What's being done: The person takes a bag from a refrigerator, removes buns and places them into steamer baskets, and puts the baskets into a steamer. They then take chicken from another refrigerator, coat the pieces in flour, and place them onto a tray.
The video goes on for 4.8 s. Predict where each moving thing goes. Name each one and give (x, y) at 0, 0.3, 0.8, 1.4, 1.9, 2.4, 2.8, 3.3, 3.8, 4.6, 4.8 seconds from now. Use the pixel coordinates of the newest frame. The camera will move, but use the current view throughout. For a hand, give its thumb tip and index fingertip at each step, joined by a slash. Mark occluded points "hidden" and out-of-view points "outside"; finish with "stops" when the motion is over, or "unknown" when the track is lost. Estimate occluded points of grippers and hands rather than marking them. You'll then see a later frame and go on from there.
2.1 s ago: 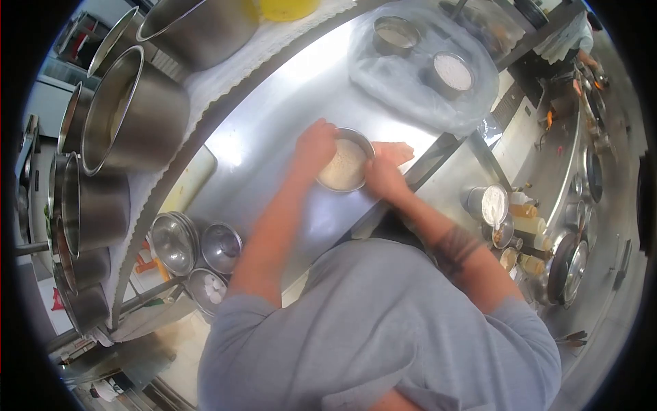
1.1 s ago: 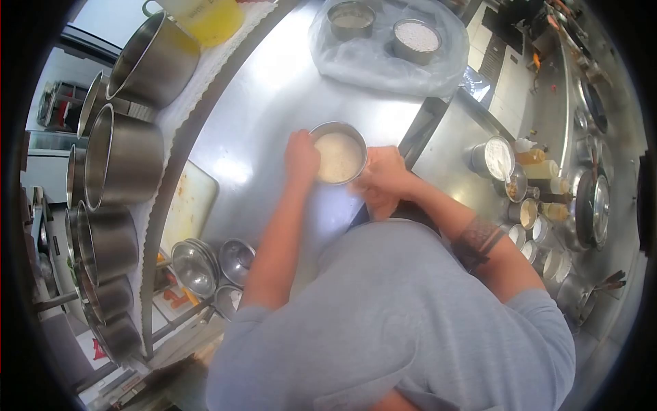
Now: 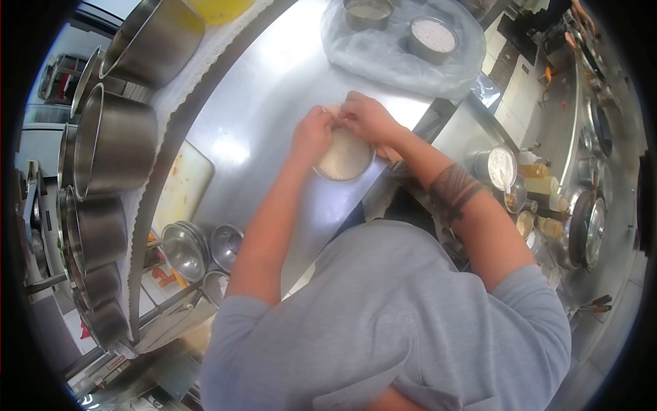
steel pot of beige powder: (343, 152) (344, 148) (341, 146) (432, 140) outside outside stops
steel pot of white powder with spoon: (496, 167) (496, 167) (496, 167) (496, 167) (496, 167) (496, 167) (496, 167) (495, 167) (434, 130) (332, 140) (333, 140)
orange cloth: (386, 152) (368, 134) (371, 147) (457, 110) (472, 140) (476, 140) (508, 172) (518, 257) (487, 237) (377, 135) (378, 136)
left hand: (329, 121)/(333, 117) (324, 120)/(328, 118) (322, 117)/(317, 115) (412, 111)/(398, 113) outside outside (485, 98)/(481, 97) (492, 165)/(488, 167) (415, 132)/(409, 134) (319, 102)/(320, 101) (319, 104)/(321, 102)
right hand: (342, 116)/(344, 111) (364, 126)/(374, 125) (366, 145)/(372, 146) (457, 108)/(441, 103) (494, 127)/(480, 118) (504, 139)/(491, 129) (529, 165)/(516, 152) (530, 255)/(525, 243) (500, 230)/(490, 220) (339, 98)/(344, 100) (338, 102)/(341, 102)

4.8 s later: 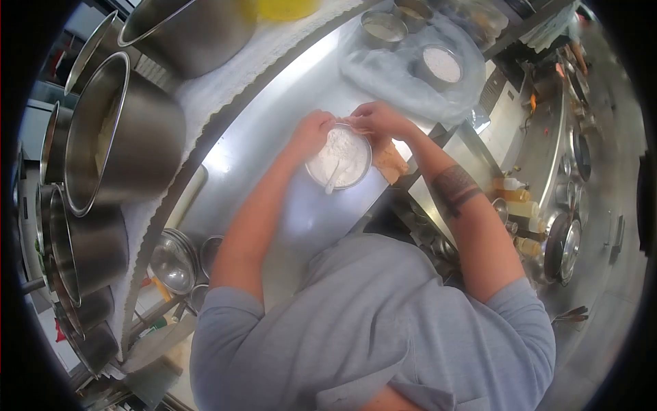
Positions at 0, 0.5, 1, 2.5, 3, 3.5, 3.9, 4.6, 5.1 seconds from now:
steel pot of white powder with spoon: (339, 157) (342, 158) (349, 166) (352, 171) (348, 158) (353, 158) (339, 160) (456, 31) (450, 37)
orange cloth: (388, 159) (385, 164) (380, 151) (389, 180) (396, 185) (431, 175) (443, 196) (472, 195) (483, 221)
left hand: (332, 120)/(333, 119) (331, 124)/(332, 124) (357, 132)/(356, 131) (367, 136)/(364, 134) (333, 125)/(334, 124) (342, 161)/(339, 153) (315, 169)/(316, 170) (438, 29)/(437, 32) (440, 29)/(439, 29)
right hand: (353, 122)/(354, 122) (368, 138)/(372, 141) (381, 153)/(383, 156) (388, 160)/(390, 164) (409, 171)/(404, 171) (451, 157)/(436, 149) (458, 179)/(446, 173) (479, 185)/(474, 185) (496, 221)/(491, 213)

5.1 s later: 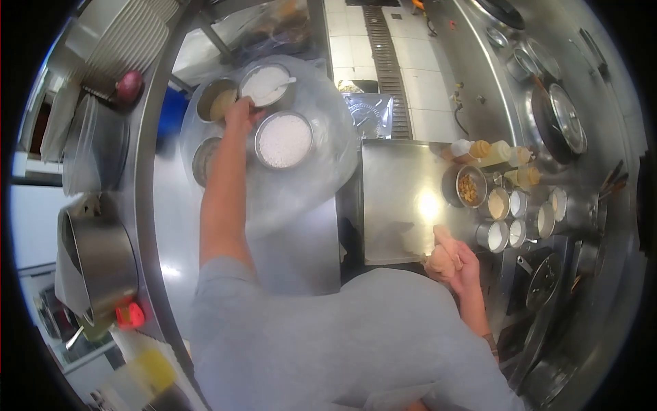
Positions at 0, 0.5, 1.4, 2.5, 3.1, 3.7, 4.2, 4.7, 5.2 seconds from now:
orange cloth: (441, 257) (441, 256) (415, 287) (309, 335) (314, 334) (312, 339) (310, 332) stops
rectangular metal tray: hidden hidden hidden hidden hidden hidden (349, 308) (426, 330) outside
left hand: (251, 97)/(251, 95) (269, 166)/(268, 165) (372, 268)/(375, 243) (327, 343)/(313, 341) (328, 341)/(314, 338) (325, 344)/(311, 341) (333, 338)/(316, 337) (381, 371)/(363, 368) outside
right hand: (456, 244)/(447, 239) (457, 240)/(447, 238) (423, 279)/(410, 271) (330, 295)/(331, 300) (337, 304)/(337, 303) (329, 313)/(324, 310) (367, 307)/(362, 302) (464, 331)/(460, 322) (346, 366)/(335, 358)

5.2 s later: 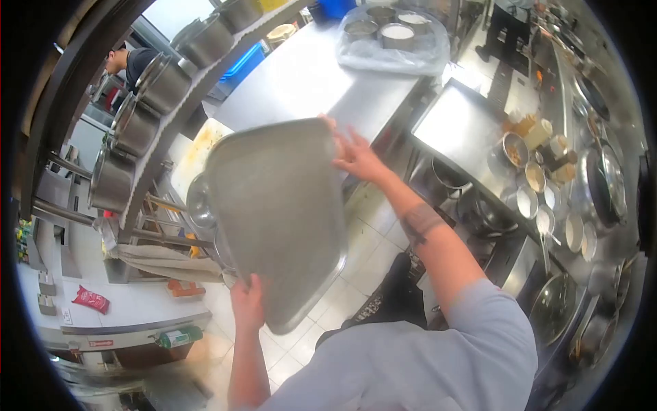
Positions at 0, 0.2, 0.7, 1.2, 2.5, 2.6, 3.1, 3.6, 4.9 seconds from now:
orange cloth: (331, 134) (323, 138) (387, 71) (437, 99) (467, 115) (466, 115) (493, 82) (531, 220) (418, 143)
rectangular metal tray: (277, 216) (260, 223) (359, 148) (438, 110) (372, 41) (377, 37) (382, 30) stops
small steel cup of white seasoning: (524, 201) (524, 201) (524, 201) (524, 201) (524, 201) (524, 201) (524, 201) (524, 201) (348, 106)
left hand: (258, 271)/(263, 269) (238, 275)/(242, 267) (339, 197)/(329, 180) (412, 106)/(413, 105) (349, 34)/(330, 36) (356, 35)/(337, 34) (358, 30)/(351, 26) (490, 141)/(490, 141) (340, 105)/(325, 102)
right hand: (344, 156)/(346, 134) (336, 156)/(332, 145) (379, 93)/(377, 74) (434, 139)/(425, 121) (477, 105)/(473, 108) (476, 106)/(472, 110) (515, 81)/(508, 84) (547, 227)/(542, 217) (437, 118)/(425, 126)

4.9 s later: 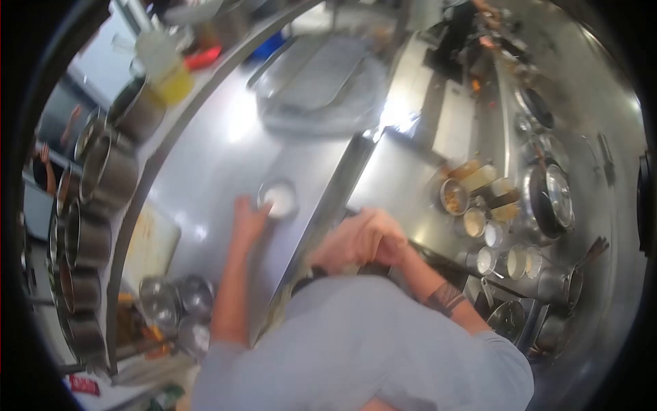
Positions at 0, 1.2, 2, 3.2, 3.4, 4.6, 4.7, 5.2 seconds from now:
orange cloth: (354, 239) (304, 189) (309, 194) (314, 220) (322, 229) (311, 223) (314, 218) (309, 221)
left hand: (269, 203)/(252, 197) (260, 178)/(261, 176) (271, 176)/(270, 178) (279, 184)/(282, 183) stops
right hand: (374, 216)/(362, 226) (272, 171)/(275, 172) (293, 193)/(300, 195) (301, 196)/(304, 199) (300, 197)/(304, 201) (295, 193)/(303, 199) stops

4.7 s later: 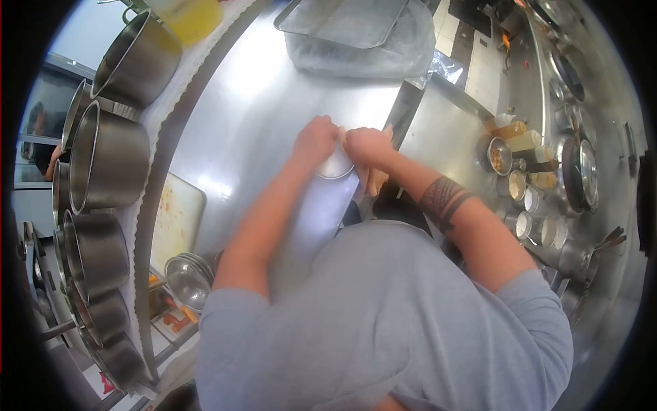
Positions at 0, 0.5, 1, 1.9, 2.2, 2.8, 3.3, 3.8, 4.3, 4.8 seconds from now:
orange cloth: (372, 175) (366, 179) (389, 190) (354, 143) (369, 194) (377, 160) (438, 148) (440, 143) (434, 146) (438, 149)
small steel cup of white seasoning: (334, 157) (332, 161) (325, 147) (337, 156) (335, 149) (399, 103) outside outside (305, 1) (296, 12)
left hand: (333, 133)/(335, 132) (330, 135)/(333, 136) (306, 144)/(302, 148) (317, 148)/(313, 150) (314, 144)/(310, 148) (356, 101)/(346, 113) (288, 5)/(286, 13) outside/(266, 13) (284, 5)/(282, 9) (282, 23)/(265, 14)
right hand: (349, 145)/(357, 151) (347, 145)/(354, 149) (396, 168)/(384, 173) (351, 149)/(365, 152) (363, 169)/(359, 178) (390, 118)/(366, 115) (453, 126)/(430, 119) (460, 124)/(441, 118) (453, 126)/(431, 122) (459, 128)/(438, 123)

